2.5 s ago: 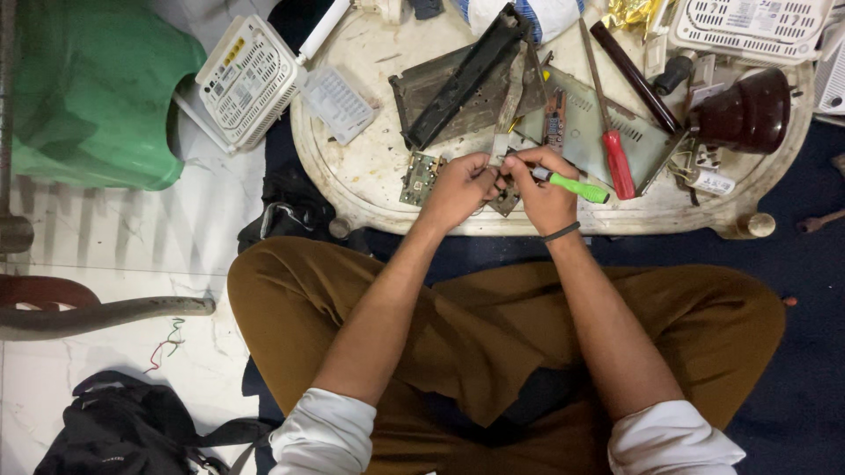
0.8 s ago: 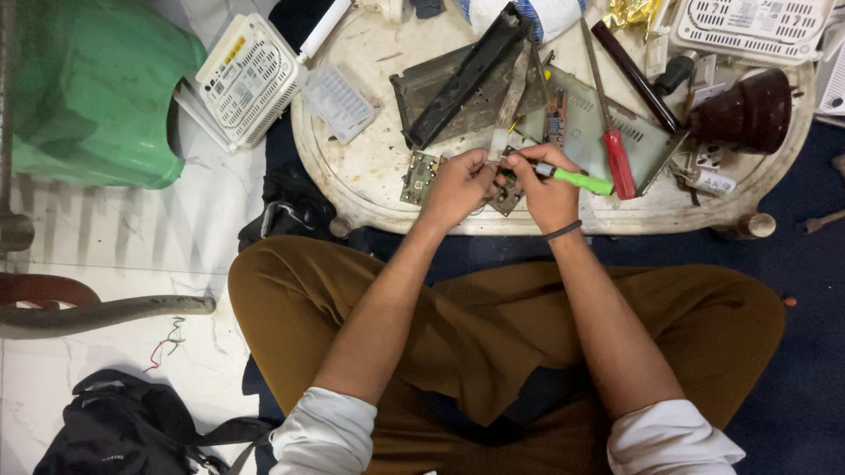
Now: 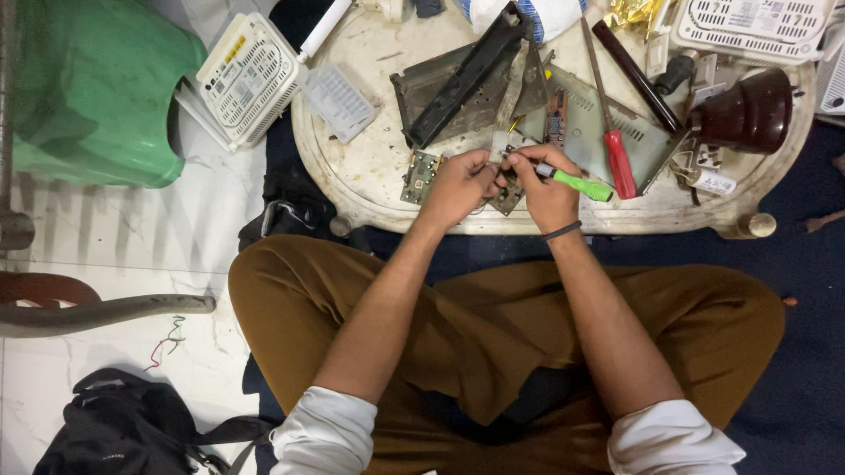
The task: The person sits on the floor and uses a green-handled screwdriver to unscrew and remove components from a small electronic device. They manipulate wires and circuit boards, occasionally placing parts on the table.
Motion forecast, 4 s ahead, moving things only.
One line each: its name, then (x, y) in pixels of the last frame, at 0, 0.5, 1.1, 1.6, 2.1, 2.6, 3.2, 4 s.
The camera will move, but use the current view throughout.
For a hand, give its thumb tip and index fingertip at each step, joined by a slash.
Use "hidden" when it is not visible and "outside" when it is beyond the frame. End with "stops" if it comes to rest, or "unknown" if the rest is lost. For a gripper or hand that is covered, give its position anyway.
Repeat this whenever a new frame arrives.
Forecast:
green-handled screwdriver: (562, 177) (560, 177) (561, 176) (558, 180) (566, 172) (581, 158) (579, 171) (569, 179)
long flat metal blade: (508, 107) (508, 108) (507, 109) (507, 109) (508, 109) (521, 125) (541, 143) (517, 137)
left hand: (493, 171)/(504, 168) (496, 172)/(506, 171) (495, 173)/(505, 172) (494, 175)/(504, 174) (494, 169)/(503, 171) (497, 179)/(508, 179) (499, 201)/(500, 173) (487, 176)/(491, 171)
right hand: (514, 159)/(518, 157) (510, 159)/(517, 162) (514, 158)/(518, 159) (512, 162)/(515, 164) (525, 151)/(530, 158) (540, 148)/(524, 163) (537, 164)/(520, 165) (517, 168)/(517, 163)

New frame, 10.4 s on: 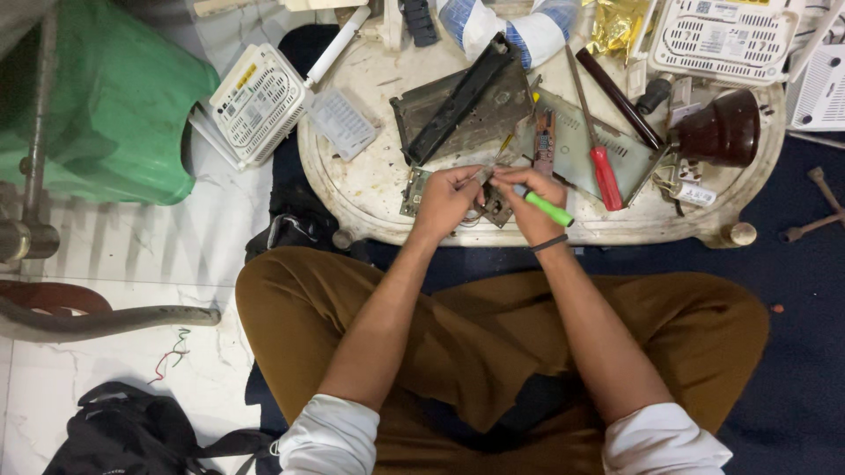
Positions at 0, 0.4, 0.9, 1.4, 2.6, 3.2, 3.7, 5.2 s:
green-handled screwdriver: (533, 199) (536, 199) (537, 198) (540, 197) (549, 231) (539, 212) (531, 223) (514, 254)
long flat metal blade: (490, 169) (490, 169) (490, 169) (491, 166) (489, 156) (488, 139) (497, 160) (448, 178)
small brown circuit board with wires: (496, 206) (496, 206) (496, 206) (496, 206) (505, 194) (497, 190) (499, 203) (484, 217)
left hand: (479, 183)/(491, 172) (478, 183)/(491, 172) (476, 181)/(489, 169) (478, 180)/(490, 169) (468, 183)/(476, 167) (475, 185)/(483, 169) (479, 202)/(488, 184) (453, 183)/(462, 192)
right hand: (496, 186)/(499, 181) (494, 185)/(499, 180) (497, 183)/(503, 177) (502, 180)/(507, 174) (525, 199)/(517, 184) (516, 187)/(512, 167) (502, 200)/(502, 181) (495, 222)/(499, 213)

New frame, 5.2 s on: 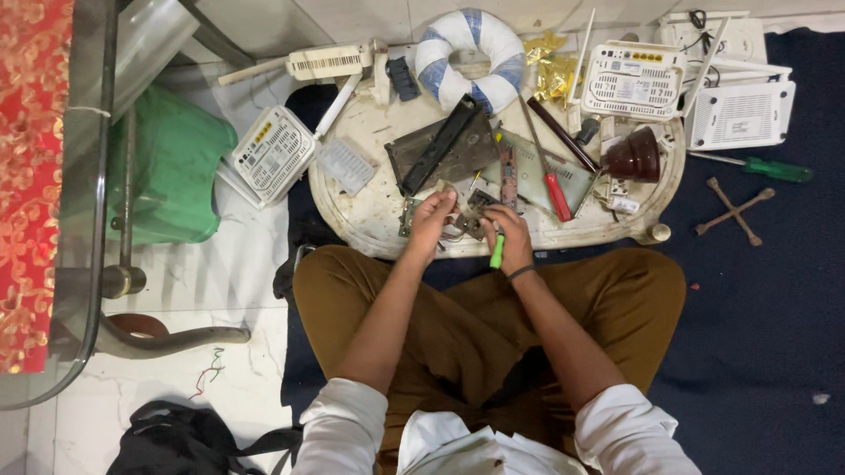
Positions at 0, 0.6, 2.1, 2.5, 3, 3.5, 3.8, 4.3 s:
green-handled screwdriver: (499, 243) (500, 238) (505, 241) (504, 243) (509, 231) (484, 248) (494, 240) (543, 215)
long flat metal blade: (446, 193) (442, 192) (441, 197) (443, 199) (450, 196) (472, 183) (477, 176) (514, 200)
left hand: (450, 196)/(457, 203) (440, 189)/(447, 194) (431, 194)/(425, 189) (421, 192)/(416, 185) (424, 190)/(420, 178) (466, 215)/(466, 193) (467, 212)/(466, 197) (474, 210)/(478, 203)
right hand: (484, 221)/(486, 214) (483, 217)/(483, 211) (475, 230)/(480, 213) (479, 229)/(485, 209) (493, 215)/(503, 195) (461, 241)/(477, 228) (469, 228)/(475, 218) (514, 195)/(509, 189)

